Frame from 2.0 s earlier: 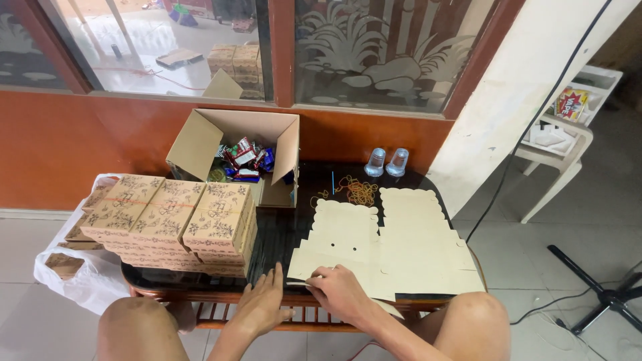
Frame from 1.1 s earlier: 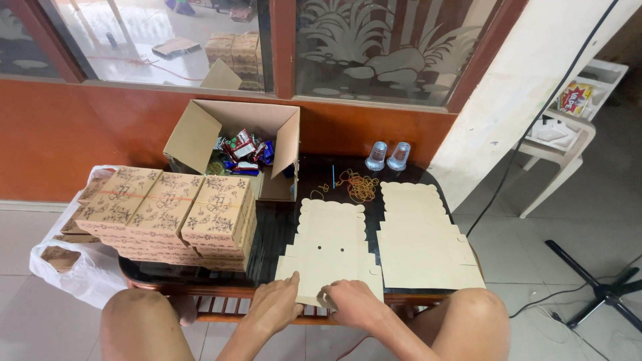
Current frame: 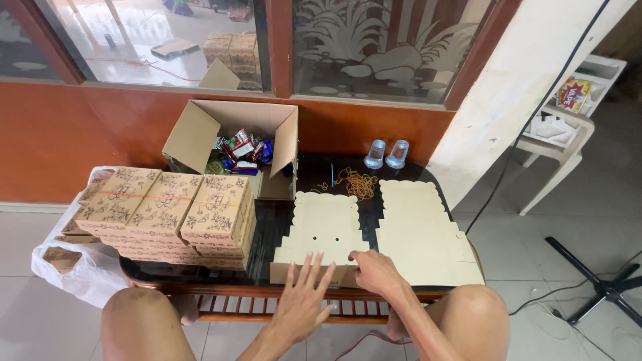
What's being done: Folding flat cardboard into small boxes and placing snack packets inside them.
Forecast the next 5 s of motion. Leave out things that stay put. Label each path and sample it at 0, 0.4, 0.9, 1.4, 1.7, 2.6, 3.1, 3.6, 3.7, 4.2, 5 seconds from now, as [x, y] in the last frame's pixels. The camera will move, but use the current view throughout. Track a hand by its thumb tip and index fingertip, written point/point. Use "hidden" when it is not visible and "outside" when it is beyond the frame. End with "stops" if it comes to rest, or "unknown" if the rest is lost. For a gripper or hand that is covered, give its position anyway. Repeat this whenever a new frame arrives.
left hand: [334, 304]/[333, 262] [329, 311]/[330, 271] [325, 309]/[325, 270] [326, 295]/[328, 258] [324, 295]/[328, 259] [343, 262]/[340, 240] [314, 258]/[308, 235] [305, 263]/[293, 237] [302, 264]/[284, 238] [293, 266]/[280, 242] [290, 271]/[291, 263]
right hand: [364, 271]/[352, 258] [366, 272]/[359, 263] [296, 275]/[302, 245] [297, 264]/[305, 238] [305, 259]/[316, 233] [346, 260]/[345, 239] [350, 260]/[348, 239] [346, 260]/[347, 240] [338, 262]/[347, 240] [341, 291]/[349, 245] [350, 281]/[340, 256]

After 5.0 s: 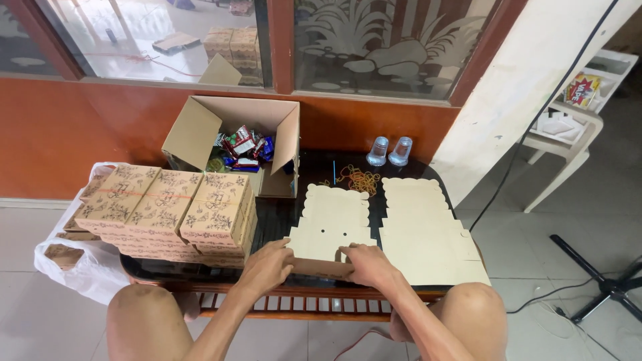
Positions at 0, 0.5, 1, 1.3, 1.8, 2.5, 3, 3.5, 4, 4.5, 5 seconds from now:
left hand: [291, 269]/[292, 261] [297, 289]/[295, 276] [282, 284]/[278, 291] [295, 275]/[304, 274] [292, 261]/[297, 261] [304, 258]/[307, 228] [327, 289]/[324, 251] [326, 301]/[319, 268] [324, 304]/[312, 282] [330, 282]/[325, 258] [340, 251]/[343, 234]
right hand: [351, 280]/[341, 255] [341, 284]/[347, 282] [318, 299]/[345, 283] [324, 258]/[351, 273] [354, 236]/[358, 251] [374, 247]/[379, 249] [356, 225]/[361, 204] [299, 256]/[310, 231] [299, 258]/[308, 234] [341, 243]/[343, 226] [343, 243]/[343, 226]

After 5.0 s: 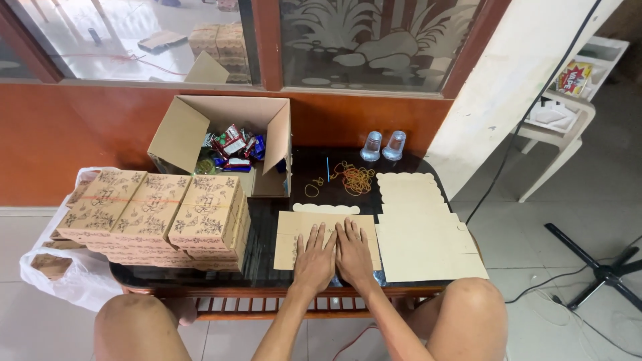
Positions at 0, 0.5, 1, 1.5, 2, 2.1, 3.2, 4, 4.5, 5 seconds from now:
flat scalloped cardboard box blank: [327, 240] [326, 241] [327, 240] [325, 241] [327, 241] [328, 240] [319, 250] [324, 270] [321, 271] [317, 278]
left hand: [334, 250]/[336, 232] [308, 248]/[298, 228] [300, 260]/[296, 235] [305, 250]/[298, 227] [305, 249]/[298, 228] [305, 249]/[297, 230] [293, 272]/[299, 251] [291, 332]/[293, 273] [306, 291]/[302, 252] [300, 312]/[305, 265]
right hand: [337, 241]/[337, 224] [336, 240]/[336, 224] [278, 242]/[280, 227] [332, 229]/[335, 219] [347, 248]/[353, 219] [352, 252]/[354, 218] [368, 262]/[364, 258] [349, 233]/[352, 216] [333, 235]/[335, 219] [338, 235]/[334, 209]

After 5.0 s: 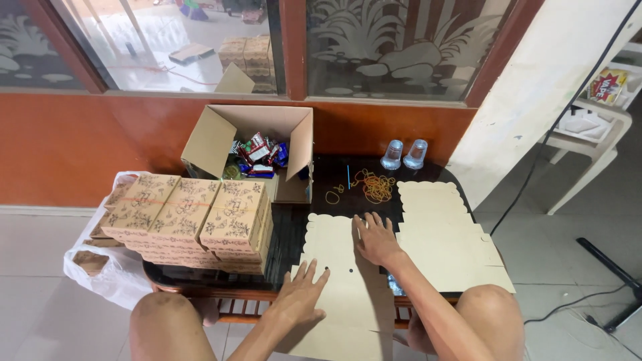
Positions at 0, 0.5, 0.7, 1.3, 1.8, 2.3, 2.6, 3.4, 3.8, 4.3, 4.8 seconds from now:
flat scalloped cardboard box blank: [339, 283] [340, 284] [340, 285] [343, 287] [341, 287] [344, 287] [342, 287] [350, 269] [349, 277] stops
left hand: [322, 315]/[327, 269] [323, 315]/[328, 270] [323, 315]/[328, 270] [333, 276]/[332, 249] [335, 262]/[327, 235] [336, 260]/[328, 238] [338, 267]/[332, 238] [353, 290]/[345, 260] [354, 296]/[338, 292] [335, 273]/[338, 246] [339, 270]/[333, 240]
right hand: [360, 241]/[356, 216] [363, 238]/[353, 212] [360, 239]/[351, 220] [333, 250]/[332, 229] [332, 256]/[327, 232] [354, 253]/[360, 232] [360, 240]/[353, 229] [375, 219]/[371, 227] [377, 265]/[367, 266] [348, 266]/[348, 257] [344, 266]/[353, 243]

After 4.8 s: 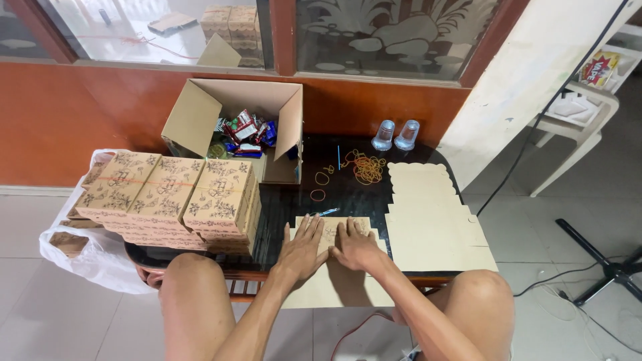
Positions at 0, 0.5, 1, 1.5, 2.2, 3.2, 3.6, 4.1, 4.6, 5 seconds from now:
flat scalloped cardboard box blank: [335, 258] [337, 259] [333, 260] [334, 257] [337, 255] [337, 247] [348, 227] [355, 231] [361, 226] [363, 232]
small blue straw: [327, 212] [327, 212] [325, 197] [337, 159] [342, 169] stops
left hand: [327, 253]/[322, 223] [333, 259]/[330, 238] [337, 277]/[333, 244] [337, 276]/[333, 242] [337, 273]/[336, 234] [342, 268]/[326, 263] [338, 275]/[328, 253] [330, 304]/[321, 242] [320, 250]/[317, 254] [310, 241]/[304, 232]
right hand: [332, 249]/[342, 225] [335, 234]/[325, 207] [346, 202]/[343, 203] [343, 170]/[350, 172] [360, 270]/[336, 227] [368, 205]/[368, 209] [401, 203]/[401, 196] [369, 269]/[354, 222] [356, 281]/[342, 245] [340, 295]/[328, 250]

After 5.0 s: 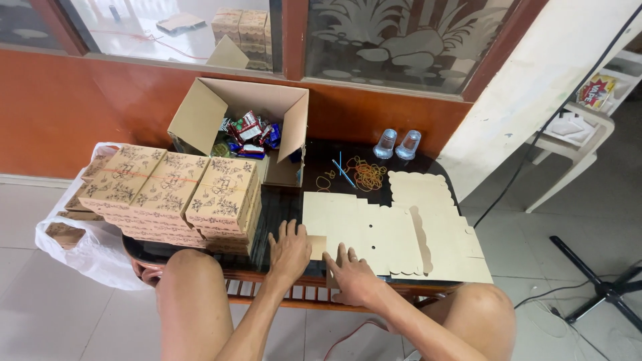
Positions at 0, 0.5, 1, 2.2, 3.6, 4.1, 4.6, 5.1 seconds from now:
flat scalloped cardboard box blank: [361, 236] [360, 237] [358, 232] [357, 231] [350, 237] [349, 227] stops
left hand: [308, 242]/[302, 233] [321, 248]/[307, 222] [301, 246]/[292, 223] [326, 249]/[317, 232] [309, 257]/[301, 231] [337, 266]/[345, 241] [352, 283]/[350, 249] [352, 285]/[354, 252]
right hand: [335, 298]/[326, 252] [331, 299]/[323, 250] [348, 282]/[323, 249] [329, 246]/[337, 225] [357, 274]/[357, 252] [356, 245]/[359, 232] [353, 248]/[361, 231] [371, 249]/[383, 230]

